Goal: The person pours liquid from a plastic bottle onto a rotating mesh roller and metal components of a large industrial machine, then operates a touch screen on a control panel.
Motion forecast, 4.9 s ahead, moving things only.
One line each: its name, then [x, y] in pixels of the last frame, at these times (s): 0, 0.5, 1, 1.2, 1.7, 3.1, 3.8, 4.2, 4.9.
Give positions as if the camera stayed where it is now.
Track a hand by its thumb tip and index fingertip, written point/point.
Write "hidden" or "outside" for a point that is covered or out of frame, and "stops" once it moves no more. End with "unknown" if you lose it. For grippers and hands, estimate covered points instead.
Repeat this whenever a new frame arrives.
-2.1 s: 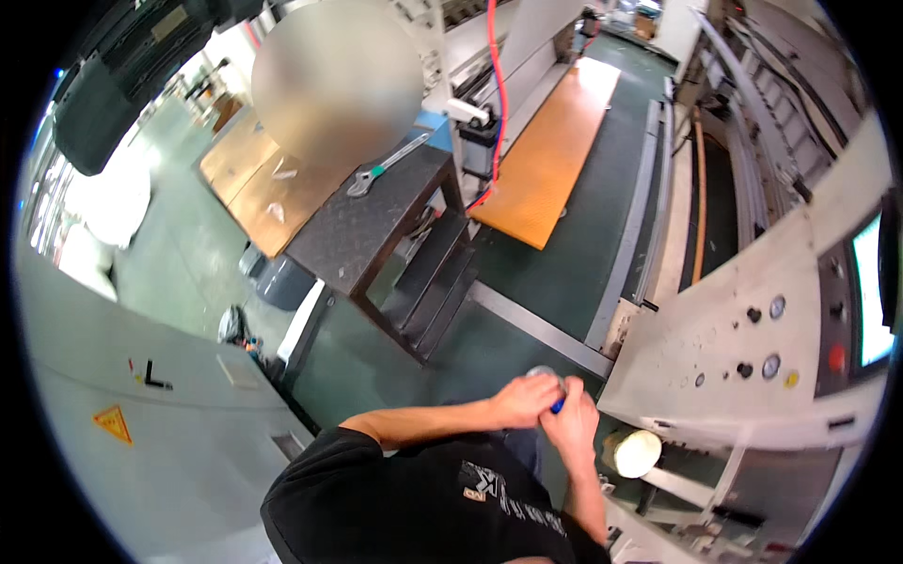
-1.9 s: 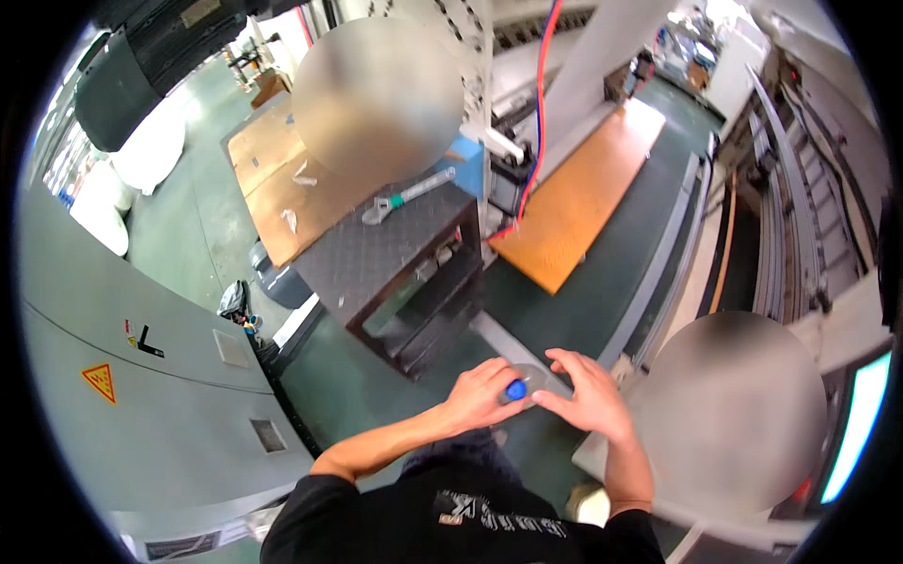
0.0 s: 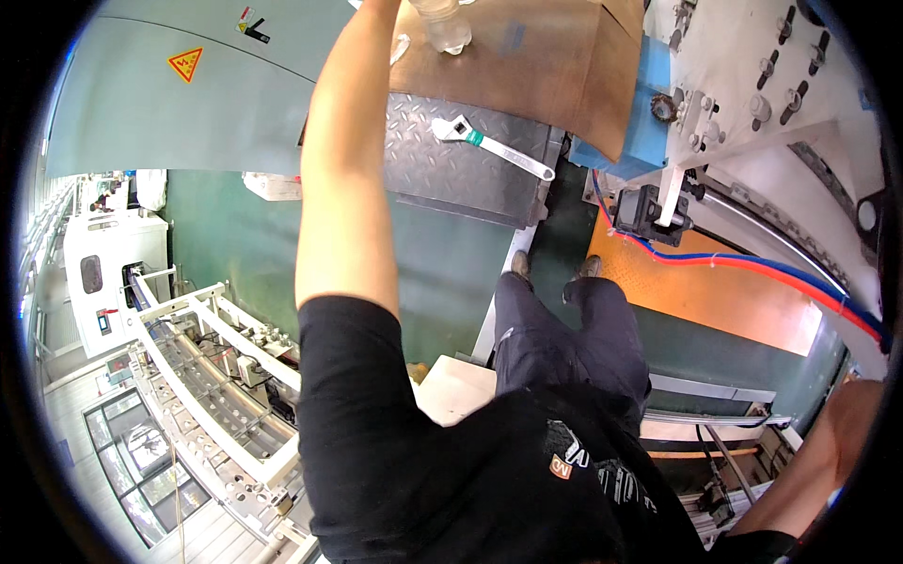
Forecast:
left hand: outside outside [443, 22]/[432, 15] [420, 36]/[412, 24] unknown

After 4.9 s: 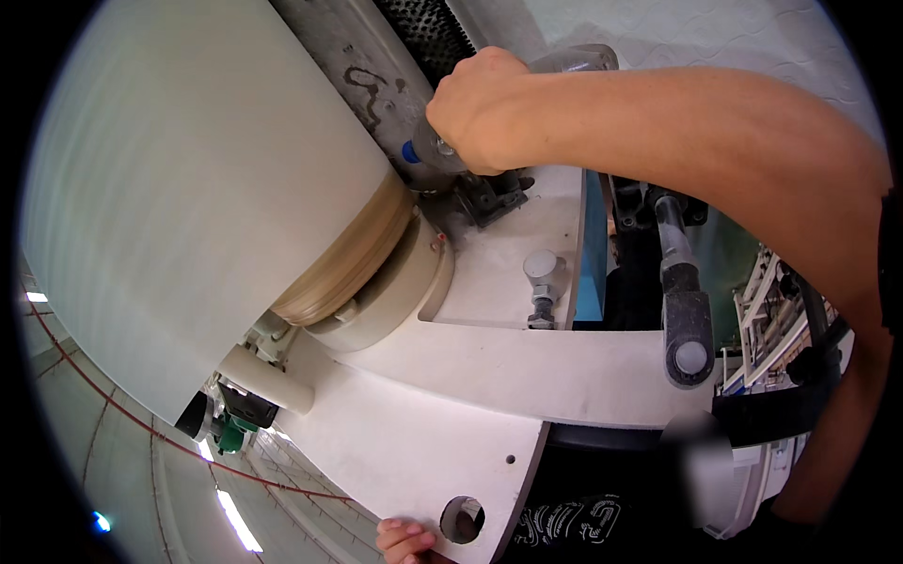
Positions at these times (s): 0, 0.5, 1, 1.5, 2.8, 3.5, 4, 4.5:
clear plastic bottle with blue cap: [508, 102] [495, 84] [497, 72] [497, 63] outside outside outside outside
left hand: outside/[404, 563] outside outside/[408, 559] outside/[408, 556] outside/[421, 532] outside/[438, 521] [444, 563]/[442, 514] [454, 556]/[455, 511]
right hand: [499, 140]/[486, 127] [485, 125]/[469, 112] [483, 121]/[466, 104] [482, 104]/[469, 94] outside outside outside outside

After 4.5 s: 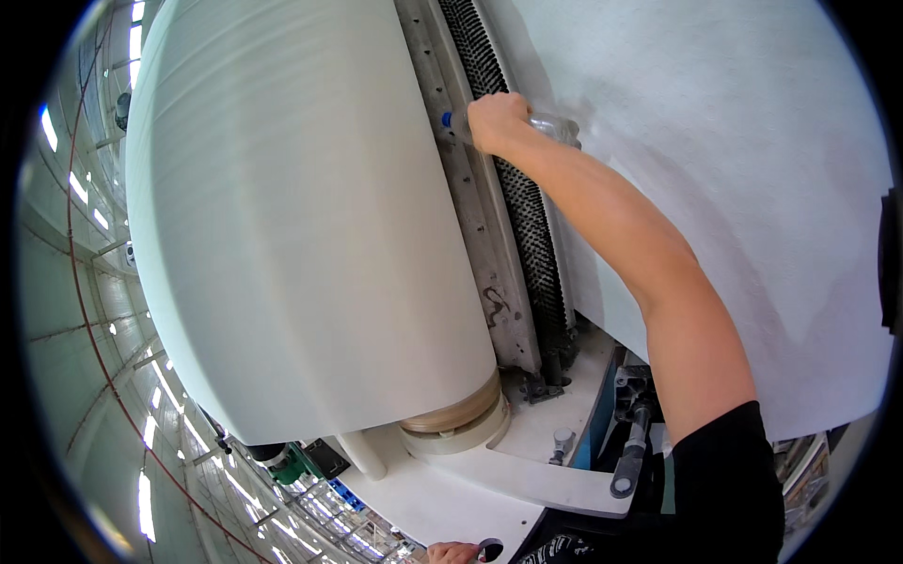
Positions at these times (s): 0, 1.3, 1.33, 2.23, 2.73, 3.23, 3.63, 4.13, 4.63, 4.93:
clear plastic bottle with blue cap: [515, 127] [480, 49] [480, 49] [466, 48] [480, 40] [484, 28] [488, 18] [489, 12] stops
left hand: outside/[476, 551] [496, 496]/[492, 483] [496, 494]/[492, 482] [496, 484]/[492, 472] [495, 479]/[490, 468] [493, 478]/[488, 467] [492, 477]/[488, 467] [491, 478]/[486, 467] stops
right hand: [492, 136]/[493, 123] [458, 51]/[461, 43] [457, 50]/[461, 42] [455, 61]/[457, 47] [463, 41]/[466, 30] [465, 27]/[470, 20] [468, 14]/[470, 9] [467, 9]/[469, 2] stops

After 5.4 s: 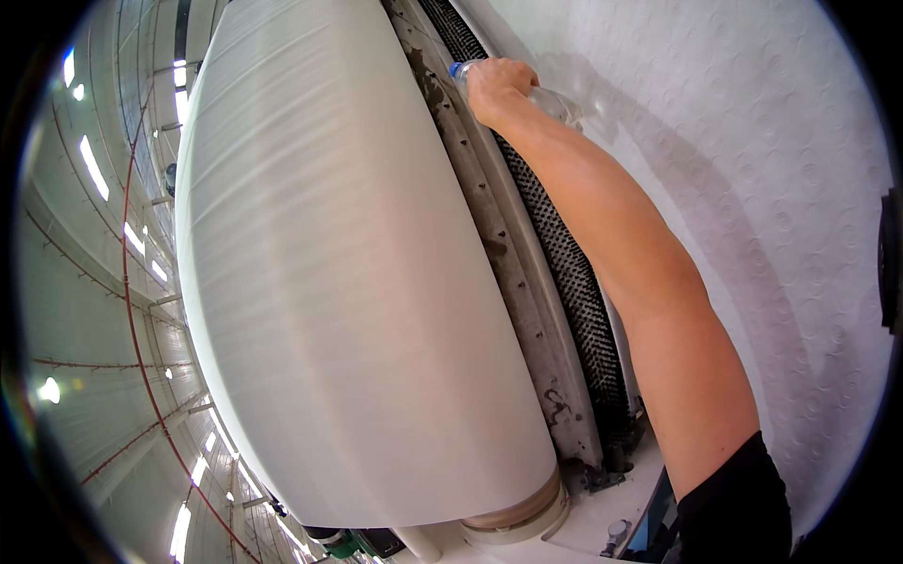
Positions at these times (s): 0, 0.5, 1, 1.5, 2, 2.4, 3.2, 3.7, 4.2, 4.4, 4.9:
clear plastic bottle with blue cap: [516, 93] [514, 89] [519, 89] [528, 90] [539, 92] [547, 100] [554, 103] [556, 111] [561, 105] [567, 109] [584, 134]
right hand: [495, 101]/[495, 87] [491, 95]/[492, 84] [494, 95]/[493, 83] [503, 100]/[499, 84] [511, 104]/[505, 86] [512, 116]/[506, 97] [511, 127]/[508, 105] [516, 137]/[512, 117] [519, 123]/[519, 102] [522, 131]/[521, 109] [547, 185]/[530, 154]

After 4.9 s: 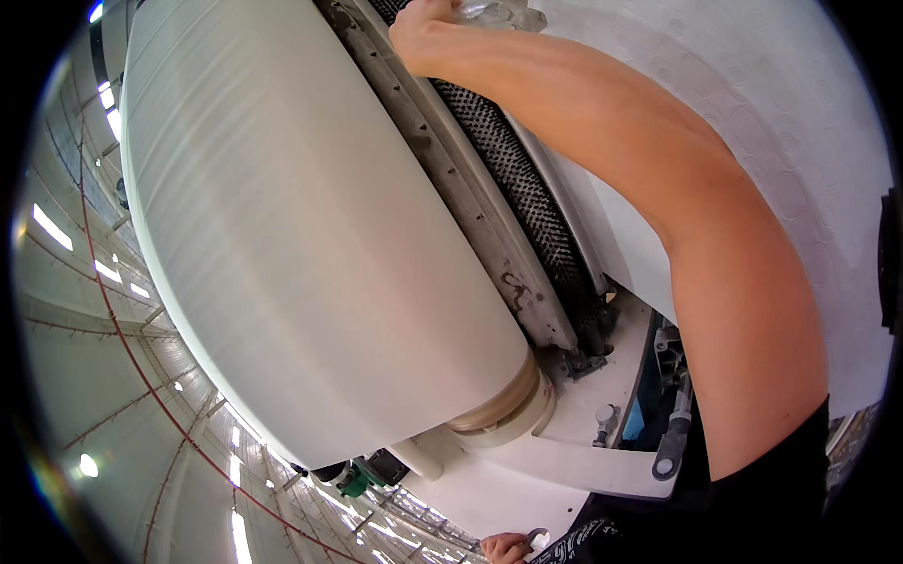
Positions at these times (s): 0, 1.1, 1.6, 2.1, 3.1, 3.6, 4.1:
clear plastic bottle with blue cap: [476, 17] [509, 109] [525, 151] [547, 188] [581, 253] [590, 272] [595, 279]
right hand: [446, 69]/[427, 47] [483, 157]/[472, 139] [524, 194]/[507, 179] [544, 226]/[532, 217] [570, 293]/[560, 284] [575, 308]/[567, 299] [581, 316]/[575, 307]

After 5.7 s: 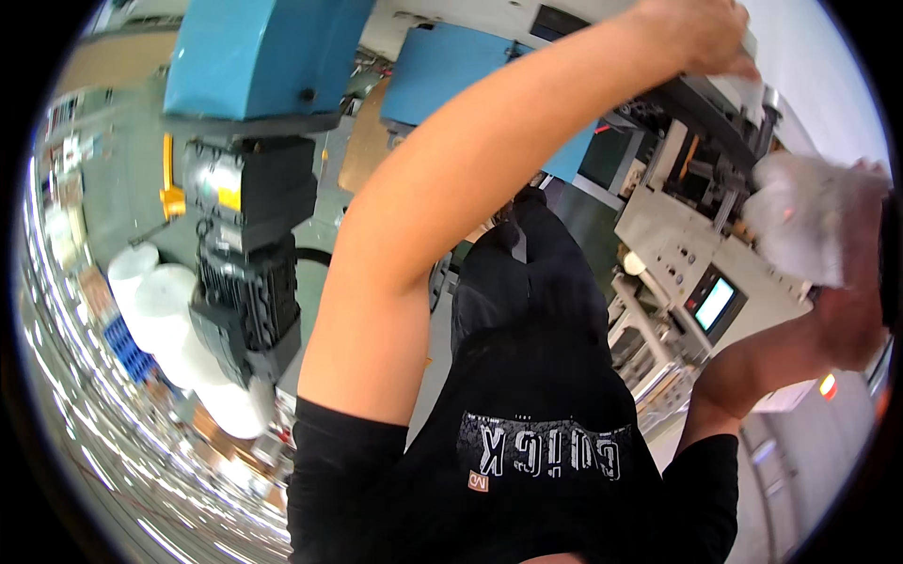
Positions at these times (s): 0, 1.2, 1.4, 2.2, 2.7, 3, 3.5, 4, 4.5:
clear plastic bottle with blue cap: [818, 219] [628, 325] [630, 326] [641, 296] [667, 276] [677, 256] [622, 216] [625, 237] [612, 205]
left hand: [750, 66]/[725, 14] outside outside [574, 194]/[570, 185] [558, 182]/[556, 173] [555, 179]/[554, 169] [589, 201]/[589, 192] [627, 238]/[628, 230] [607, 205]/[608, 198]

